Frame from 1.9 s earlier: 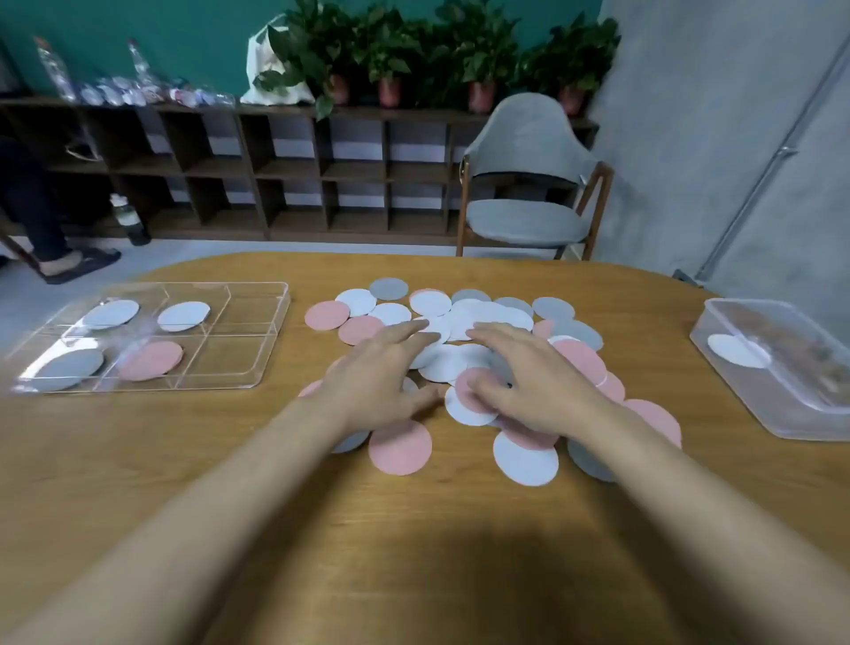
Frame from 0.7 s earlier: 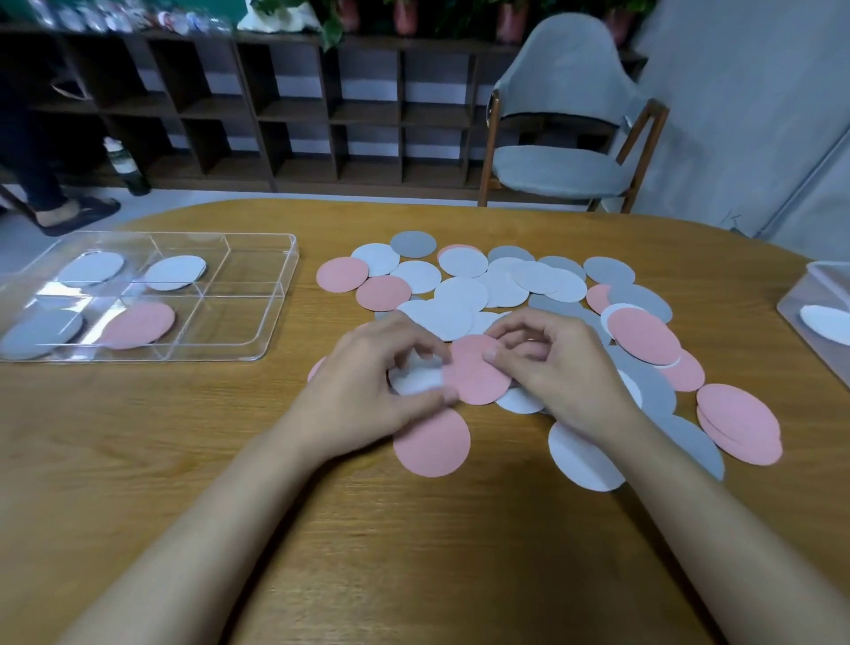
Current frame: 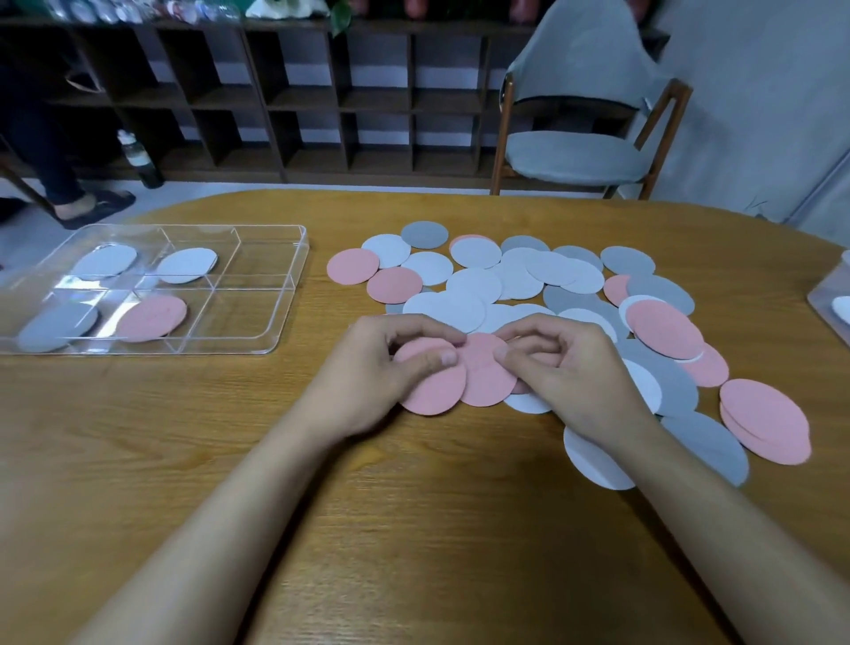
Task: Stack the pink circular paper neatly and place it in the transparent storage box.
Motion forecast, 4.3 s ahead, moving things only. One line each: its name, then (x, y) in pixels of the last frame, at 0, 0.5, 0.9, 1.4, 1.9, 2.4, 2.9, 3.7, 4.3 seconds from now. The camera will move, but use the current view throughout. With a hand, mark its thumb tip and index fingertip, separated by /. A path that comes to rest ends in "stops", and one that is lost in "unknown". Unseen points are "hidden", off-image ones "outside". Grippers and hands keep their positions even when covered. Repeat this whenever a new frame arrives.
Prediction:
pink paper circle stack: (486, 370) (436, 350) (445, 345) (465, 350) (466, 347) (451, 355) (474, 344) (458, 341) (470, 342)
pink paper circle: (430, 376) (436, 349) hidden hidden hidden hidden hidden hidden hidden
pink paper circle: (335, 363) (335, 363) (335, 363) (395, 351) (424, 337) (451, 354) hidden hidden hidden
pink paper circle: hidden hidden hidden hidden hidden hidden (387, 325) (458, 338) hidden
left hand: (449, 355)/(459, 340) (434, 330)/(427, 307) (410, 326)/(406, 314) (412, 374)/(413, 331) (405, 317)/(409, 320) (430, 330)/(422, 334) (395, 330)/(389, 341) (433, 331)/(431, 317) (397, 290)/(406, 287)
right hand: (503, 350)/(496, 340) (471, 336)/(447, 317) (474, 331)/(460, 305) (492, 336)/(483, 308) (489, 337)/(476, 310) (479, 343)/(469, 312) (503, 333)/(492, 304) (482, 338)/(477, 306) (496, 337)/(490, 304)

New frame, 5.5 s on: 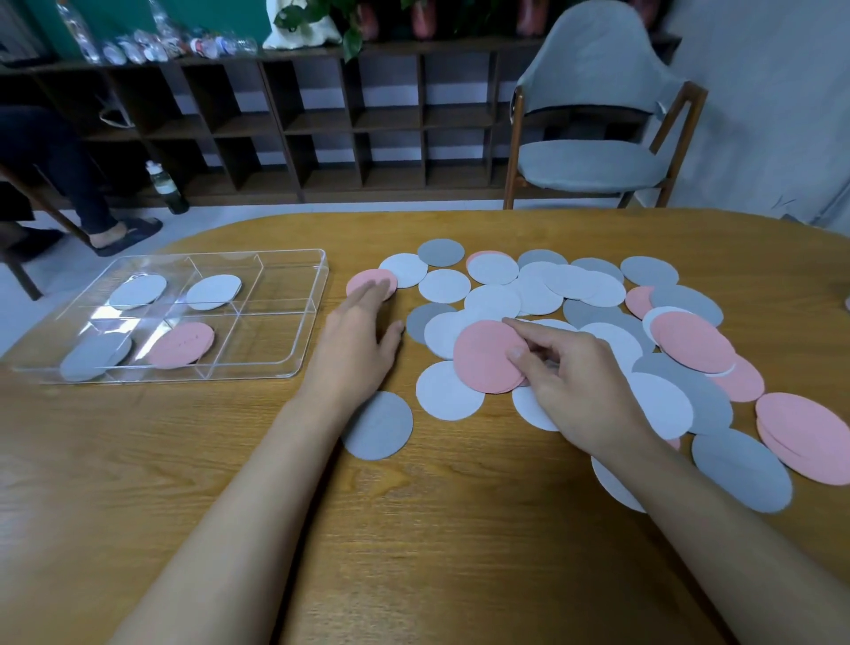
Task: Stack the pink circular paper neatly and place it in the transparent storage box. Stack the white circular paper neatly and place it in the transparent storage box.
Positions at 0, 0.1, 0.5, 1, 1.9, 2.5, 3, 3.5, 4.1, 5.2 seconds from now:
pink paper circle stack: (489, 356) (490, 357) (489, 357) (500, 358) (482, 347) (335, 366) (164, 335) (161, 331) hidden hidden
pink paper circle: (371, 283) (373, 283) (390, 306) (456, 349) (483, 347) hidden hidden hidden hidden hidden
pink paper circle stack: (692, 340) (692, 340) (692, 340) (692, 340) (692, 340) (692, 340) (692, 340) (692, 340) (692, 340) (661, 339)
left hand: (398, 323)/(387, 284) (396, 319)/(380, 288) (398, 305)/(388, 317) (431, 342)/(441, 331) (459, 344)/(460, 310) (342, 415)/(330, 326) (169, 376)/(157, 302) (163, 357)/(140, 333) (197, 327)/(197, 315) (691, 380)/(673, 360)
right hand: (515, 350)/(506, 317) (516, 349)/(506, 316) (516, 349)/(507, 317) (519, 348)/(509, 316) (513, 344)/(500, 313) (367, 350)/(354, 355) (197, 326)/(197, 316) (192, 316)/(199, 311) (247, 313)/(248, 306) (722, 346)/(722, 322)

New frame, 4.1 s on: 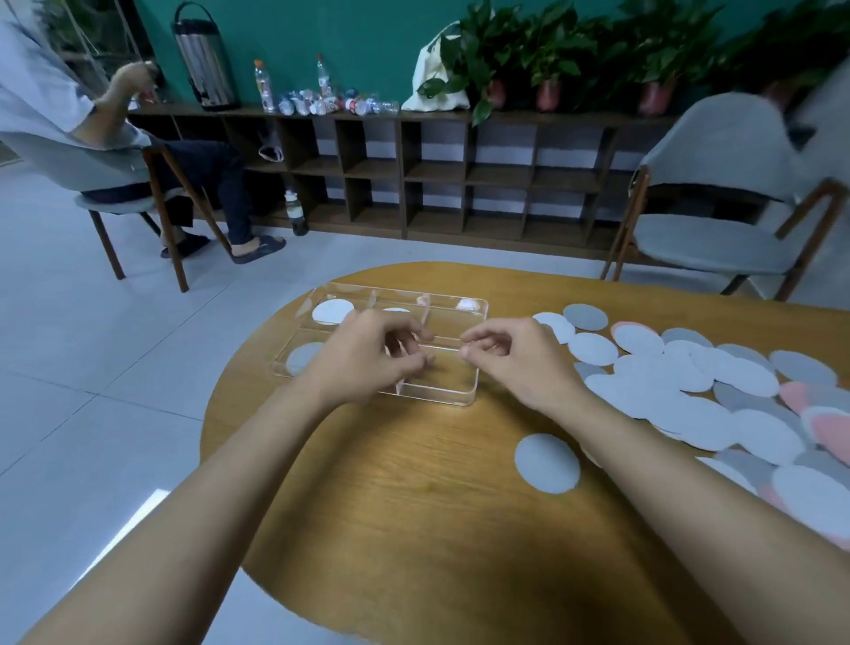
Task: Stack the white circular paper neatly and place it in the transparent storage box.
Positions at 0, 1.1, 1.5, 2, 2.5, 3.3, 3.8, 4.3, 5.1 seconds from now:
pink paper circle stack: (833, 434) (813, 438) (818, 443) outside outside (803, 441) (797, 449) (766, 456) (842, 444)
pink paper circle: hidden (806, 531) (806, 531) (806, 531) (806, 531) (806, 531) (804, 502) (810, 468) hidden
white paper circle: hidden outside (834, 493) (833, 494) (833, 494) (830, 496) (831, 484) hidden hidden
left hand: (430, 358)/(429, 348) outside (840, 468)/(814, 453) outside (843, 413)/outside (842, 483)/outside (834, 509)/(814, 509) (797, 447)/(799, 450) outside
right hand: (462, 352)/(462, 346) outside outside outside outside outside outside outside outside

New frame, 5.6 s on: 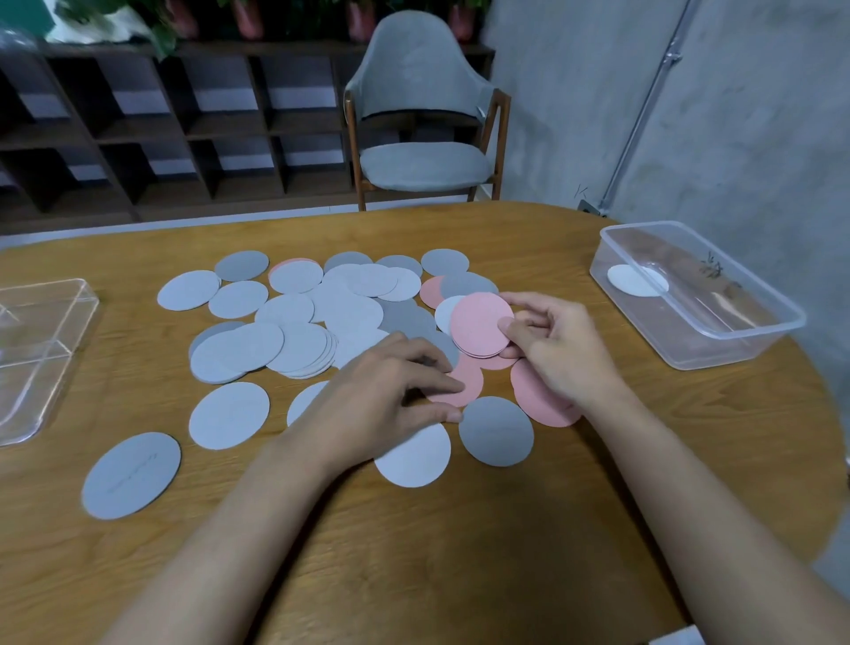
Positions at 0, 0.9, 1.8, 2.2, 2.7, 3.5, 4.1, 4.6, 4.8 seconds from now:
pink paper circle stack: (481, 324) (463, 330) (527, 318) (552, 318) (535, 318) (515, 340) (548, 324) stops
pink paper circle: (458, 382) (432, 348) hidden hidden hidden hidden hidden hidden hidden
pink paper circle pair: (542, 396) (542, 396) (542, 396) (563, 391) (542, 341) (521, 339) hidden hidden hidden
pink paper circle: (497, 362) (497, 362) (497, 362) (497, 362) hidden hidden (500, 348) (507, 346) (509, 349)
left hand: (466, 416)/(467, 381) (404, 331)/(413, 335) (494, 384)/(488, 366) (571, 422)/(550, 372) (514, 340)/(512, 351) (506, 327)/(496, 330) (497, 364)/(484, 349) (493, 359)/(483, 365) (493, 355)/(481, 364)
right hand: (507, 319)/(497, 293) (485, 327)/(472, 297) (552, 317)/(538, 292) (575, 319)/(570, 293) (559, 323)/(550, 295) (539, 336)/(527, 306) (567, 317)/(561, 295) stops

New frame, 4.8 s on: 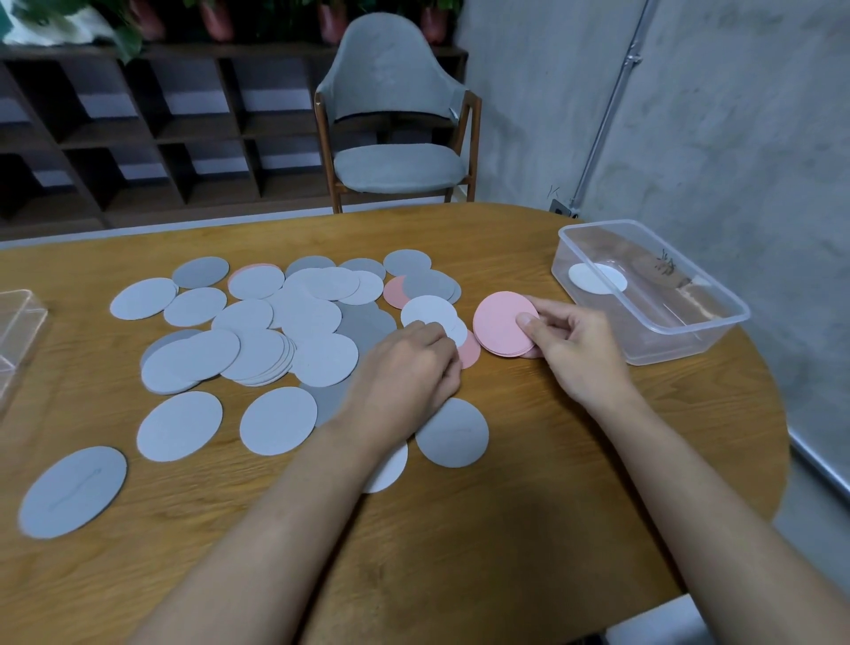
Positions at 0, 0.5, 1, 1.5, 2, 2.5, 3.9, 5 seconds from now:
pink paper circle stack: (506, 324) (505, 324) (489, 326) (471, 339) (480, 338) (482, 331) (459, 337) (397, 348)
pink paper circle: (396, 291) (396, 291) (396, 291) (396, 291) (396, 291) (400, 297) (454, 348) hidden
left hand: (451, 356)/(439, 366) (464, 346)/(454, 353) (447, 325)/(448, 334) (448, 337)/(448, 318) (448, 325)/(445, 307) (405, 302)/(404, 297) (430, 338)/(425, 316) (377, 345)/(370, 331)
right hand: (522, 315)/(518, 295) (522, 314)/(517, 294) (508, 322)/(502, 294) (494, 340)/(482, 308) (500, 337)/(491, 303) (501, 329)/(494, 300) (485, 329)/(474, 298) (423, 342)/(405, 319)

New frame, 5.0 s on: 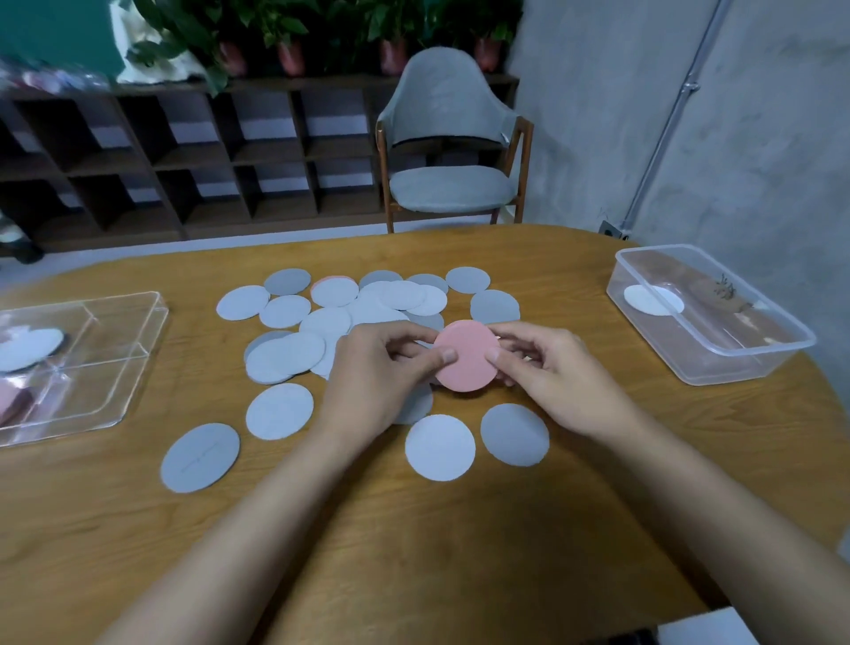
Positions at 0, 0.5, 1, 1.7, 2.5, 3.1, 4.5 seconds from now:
pink paper circle stack: (466, 355) (211, 372) outside outside outside outside hidden
pink paper circle: (331, 278) (331, 278) (331, 278) (331, 278) (331, 278) hidden (75, 389)
left hand: (451, 351)/(444, 339) (152, 381)/(157, 357) outside outside (212, 335)/(220, 330) (328, 289)/(333, 274) (10, 383)/(8, 376)
right hand: (490, 351)/(474, 330) (242, 364)/(236, 347) outside outside (260, 329)/(262, 320) (358, 288)/(355, 285) (79, 367)/(80, 369)

